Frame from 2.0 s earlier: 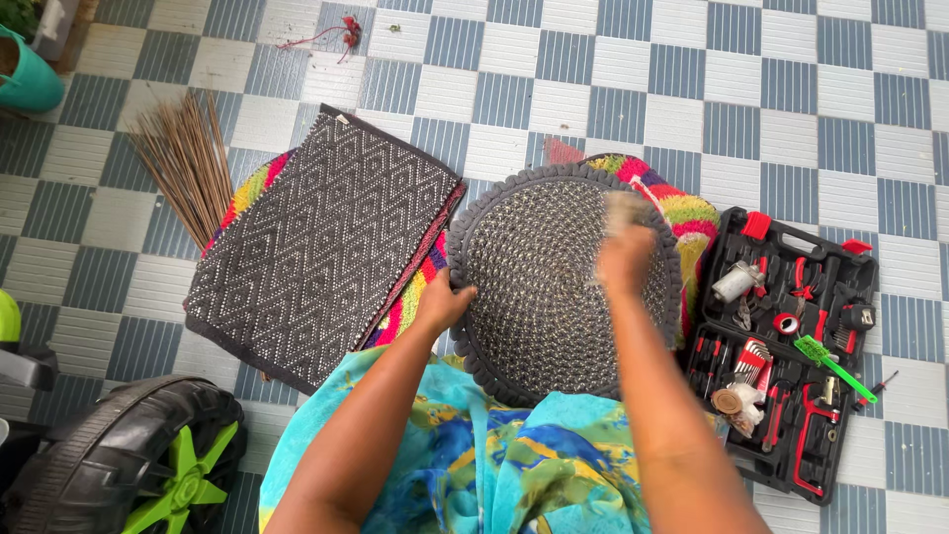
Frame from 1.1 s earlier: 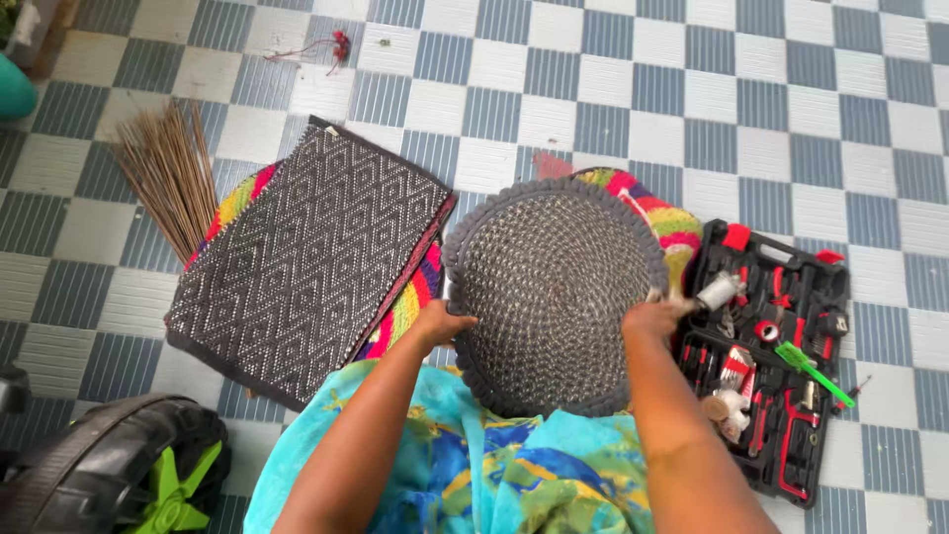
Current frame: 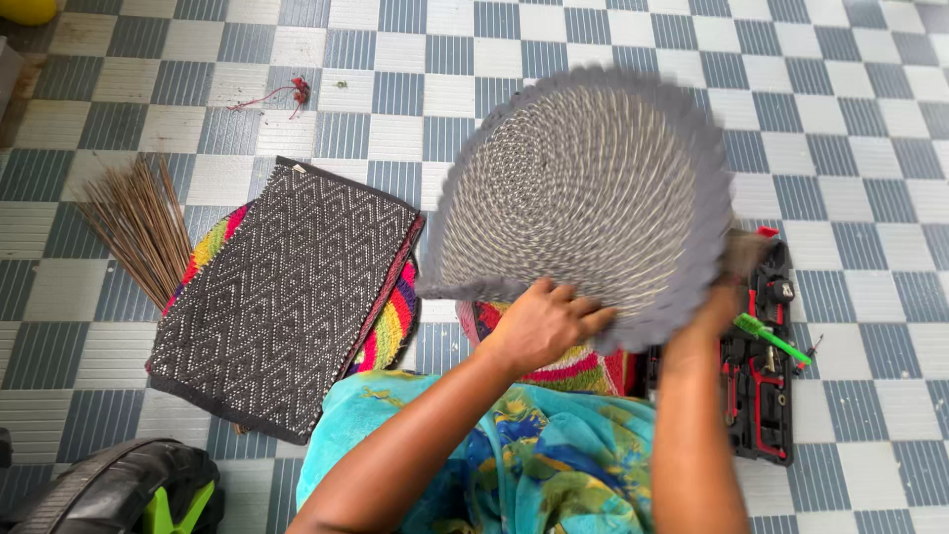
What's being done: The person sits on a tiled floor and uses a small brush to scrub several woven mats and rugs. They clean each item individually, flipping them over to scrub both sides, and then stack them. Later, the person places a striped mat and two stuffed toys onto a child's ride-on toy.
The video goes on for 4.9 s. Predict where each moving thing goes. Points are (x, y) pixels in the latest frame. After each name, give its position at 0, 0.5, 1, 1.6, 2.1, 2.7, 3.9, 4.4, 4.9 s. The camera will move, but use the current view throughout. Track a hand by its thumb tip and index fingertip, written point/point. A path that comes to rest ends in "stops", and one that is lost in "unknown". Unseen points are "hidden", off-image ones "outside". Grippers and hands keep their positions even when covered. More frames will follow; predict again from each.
round grey woven mat with scalloped edge: (578, 205) (519, 280) (523, 291) (538, 300) (539, 303) (538, 304) (537, 293) (524, 290) (525, 288)
small beige cleaning rag: (744, 255) (547, 290) (539, 306) (454, 281) (567, 270) (475, 231) (525, 396) (574, 257) (509, 268)
left hand: (583, 329)/(610, 307) (539, 379)/(553, 356) (437, 281)/(419, 270) (447, 299)/(443, 281) (449, 317)/(452, 296) (445, 311)/(447, 299) (463, 335)/(459, 332) (453, 284)/(443, 270) (450, 274)/(452, 276)
right hand: (699, 272)/(701, 259) (561, 295)/(559, 272) (552, 315)/(547, 292) (468, 310)/(453, 284) (569, 272)/(579, 264) (472, 222)/(472, 232) (511, 383)/(513, 380) (582, 264)/(582, 258) (495, 287)/(497, 268)

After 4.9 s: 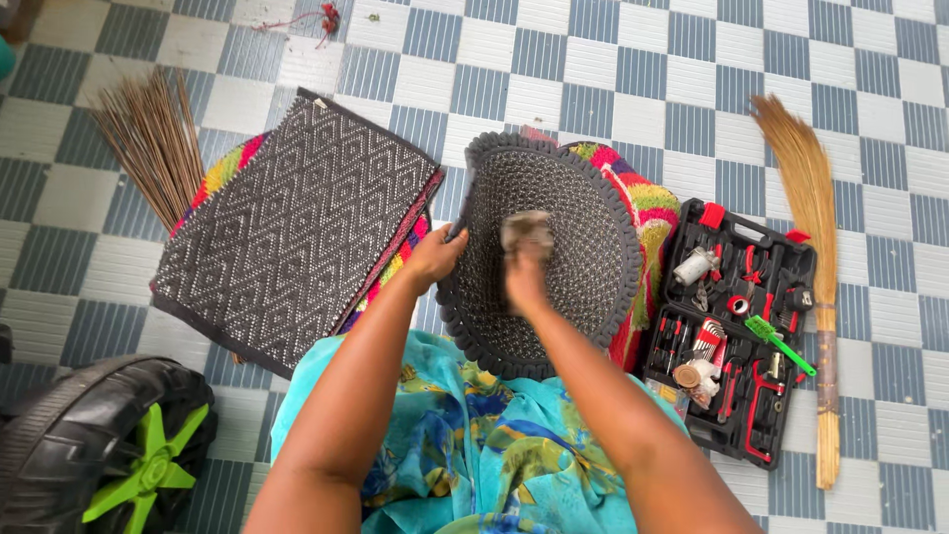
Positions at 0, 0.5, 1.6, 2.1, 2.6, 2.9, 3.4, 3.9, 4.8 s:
round grey woven mat with scalloped edge: (543, 255) (542, 242) (546, 256) (533, 258) (544, 247) (538, 250) (530, 253) (557, 239) (301, 211)
small beige cleaning rag: (526, 233) (469, 255) (512, 221) (652, 280) (481, 182) (487, 174) (624, 239) (596, 236) (463, 260)
left hand: (467, 232)/(468, 235) (451, 210)/(453, 214) (456, 259)/(459, 235) (441, 263)/(448, 237) (467, 271)/(480, 229) (453, 277)/(472, 231) (452, 267)/(456, 246) (497, 204)/(487, 195) (347, 236)/(346, 232)
right hand: (510, 251)/(514, 232) (480, 288)/(466, 274) (511, 275)/(488, 245) (647, 253)/(648, 246) (486, 213)/(489, 183) (492, 176)/(498, 176) (620, 232)/(638, 243) (603, 230)/(608, 228) (466, 251)/(466, 236)

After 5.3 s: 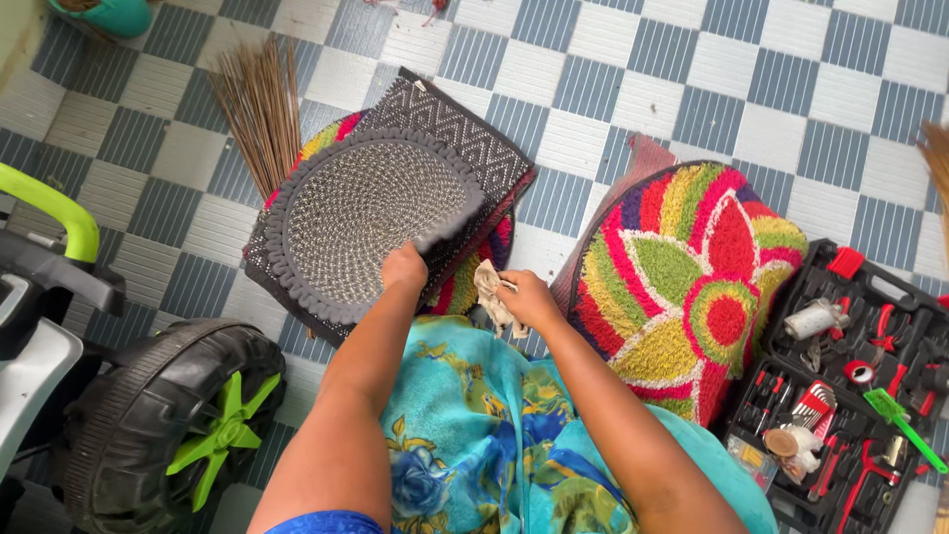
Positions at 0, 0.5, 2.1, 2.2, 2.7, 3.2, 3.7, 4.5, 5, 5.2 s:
round multicolored flower-pattern rug: (694, 294) (690, 276) (644, 275) (637, 272) (634, 271) (640, 267) (650, 258) (647, 252) (649, 283) (652, 289)
small beige cleaning rag: (494, 295) (583, 243) (670, 297) (619, 282) (570, 285) (580, 285) (579, 291) (599, 282) (601, 266) (566, 295)
left hand: (411, 253)/(410, 253) (571, 264)/(551, 249) (514, 284)/(483, 269) (510, 291)/(480, 273) (503, 292)/(485, 270) (506, 284)/(494, 264) (532, 260)/(520, 234) (526, 248)/(515, 222) (530, 326)/(535, 315) (528, 270)/(528, 257)
right hand: (497, 290)/(497, 280) (594, 248)/(600, 230) (678, 289)/(670, 271) (621, 290)/(601, 277) (571, 293)/(560, 282) (599, 303)/(581, 284) (584, 297)/(585, 273) (611, 295)/(606, 283) (606, 287)/(606, 271) (548, 326)/(549, 287)

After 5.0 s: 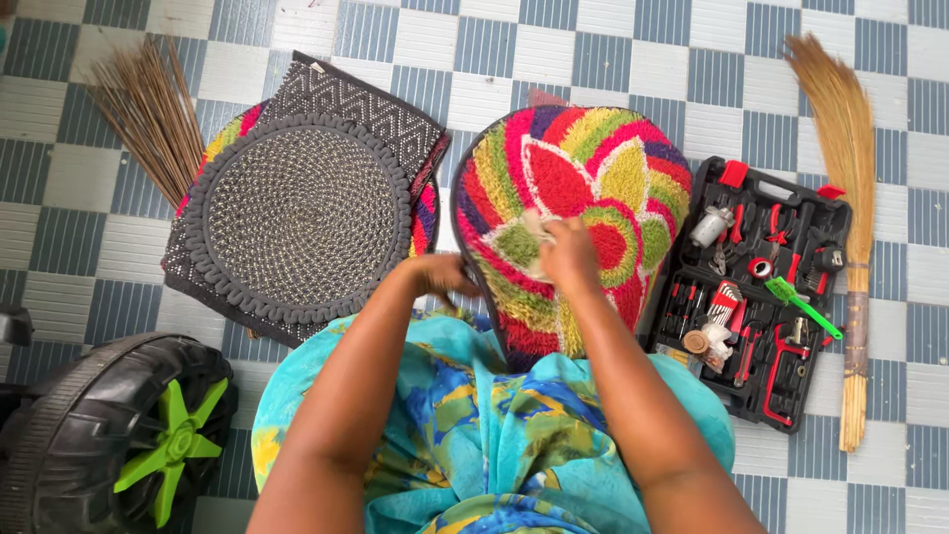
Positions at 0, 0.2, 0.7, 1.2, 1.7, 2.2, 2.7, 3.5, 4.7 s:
round multicolored flower-pattern rug: (581, 237) (585, 243) (575, 230) (554, 261) (554, 258) (549, 253) (551, 253) (545, 199) (515, 195)
small beige cleaning rag: (535, 227) (505, 260) (584, 223) (472, 193) (621, 198) (494, 162) (676, 197) (603, 251) (533, 295)
left hand: (472, 295)/(477, 284) (464, 239)/(463, 227) (465, 236)/(454, 217) (431, 258)/(414, 239) (428, 255)/(413, 241) (420, 256)/(405, 240) (419, 257)/(405, 242) (445, 159)/(436, 142) (394, 171)/(382, 150)
right hand: (542, 247)/(541, 231) (491, 293)/(488, 254) (571, 208)/(573, 232) (468, 216)/(469, 194) (604, 188)/(604, 195) (496, 188)/(471, 167) (642, 229)/(640, 239) (613, 243)/(613, 239) (528, 302)/(530, 302)

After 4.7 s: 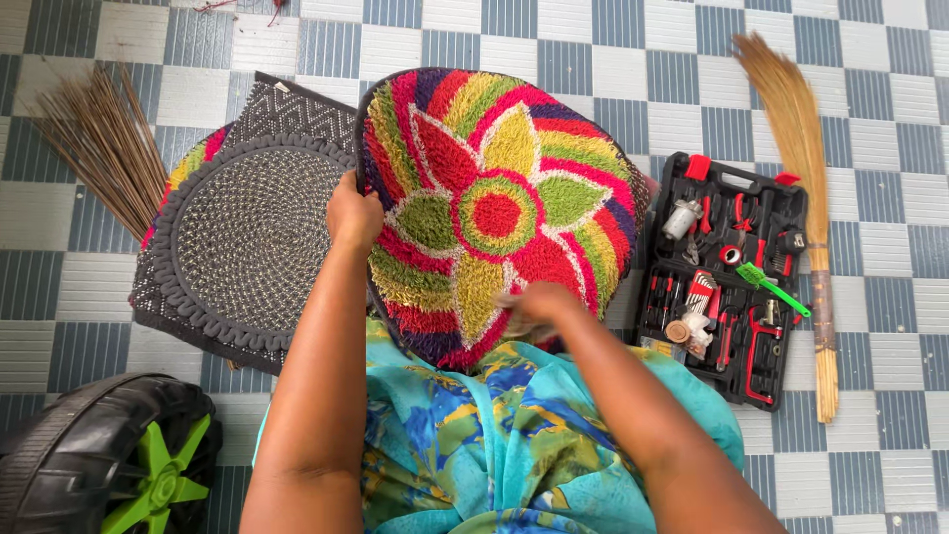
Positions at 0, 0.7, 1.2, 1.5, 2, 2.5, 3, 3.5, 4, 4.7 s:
round multicolored flower-pattern rug: (498, 215) (491, 221) (490, 223) (492, 222) (433, 200) (274, 248) (266, 252) stops
round maroon and white braided mat: (639, 200) (639, 200) (639, 200) (639, 200) (639, 200) (639, 200) (639, 200) (639, 200) (631, 211) (549, 476)
small beige cleaning rag: (519, 314) (572, 215) hidden hidden hidden hidden (433, 211) (526, 265) (601, 211) (553, 446)
left hand: (373, 194)/(360, 172) (358, 206)/(344, 192) (363, 207)/(350, 194) (368, 207)/(352, 192) (271, 180)/(252, 158) (141, 301)/(113, 290) (171, 320)/(112, 292) (361, 346)/(333, 307) (474, 296)/(462, 269) (468, 386)/(505, 351)
right hand: (514, 322)/(516, 321) (555, 220)/(558, 217) (626, 265)/(616, 277) (631, 251)/(639, 272) (574, 209)/(574, 206) (384, 199)/(388, 181) (431, 211)/(421, 189) (503, 323)/(505, 281) (593, 212)/(598, 194) (527, 523)/(523, 489)

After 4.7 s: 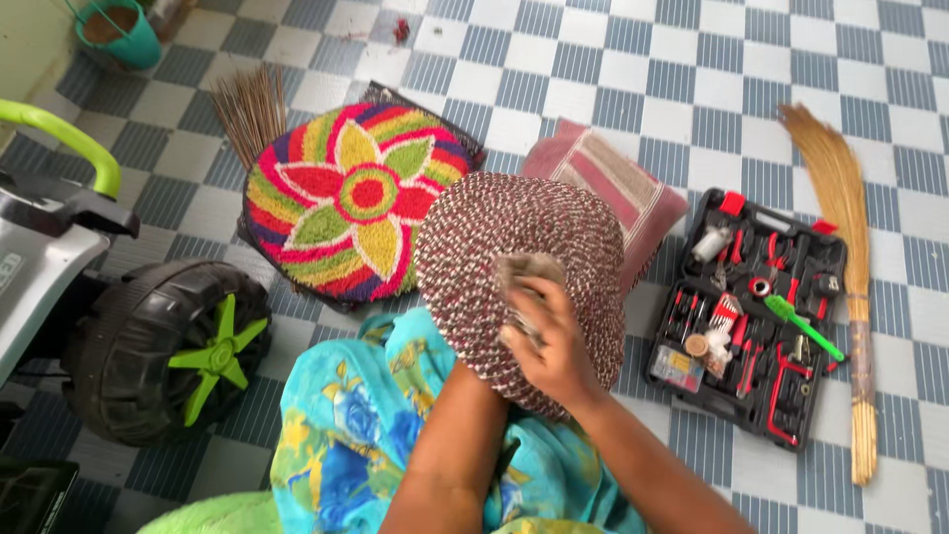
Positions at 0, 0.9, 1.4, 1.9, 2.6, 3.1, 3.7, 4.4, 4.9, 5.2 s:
round maroon and white braided mat: (519, 285) (462, 280) (475, 278) (446, 269) (443, 260) (446, 273) (463, 277) (475, 276) (460, 264) (439, 236)
small beige cleaning rag: (528, 276) (456, 201) (462, 171) (555, 201) (485, 342) (498, 210) (594, 173) (592, 205) (609, 325) (602, 245)
left hand: (482, 271)/(514, 248) (453, 276)/(470, 248) (464, 270)/(478, 244) (464, 264)/(475, 240) (468, 259)/(474, 239) (464, 266)/(464, 249) (477, 259)/(477, 242) (487, 257)/(492, 237) (448, 232)/(456, 218) (357, 223)/(370, 215)
right hand: (504, 337)/(502, 302) (480, 225)/(457, 215) (463, 165)/(458, 172) (567, 231)/(575, 187) (536, 352)/(502, 364) (534, 251)/(512, 228) (611, 190)/(591, 171) (611, 225)/(604, 201) (616, 275)/(584, 280) (578, 242)/(568, 235)

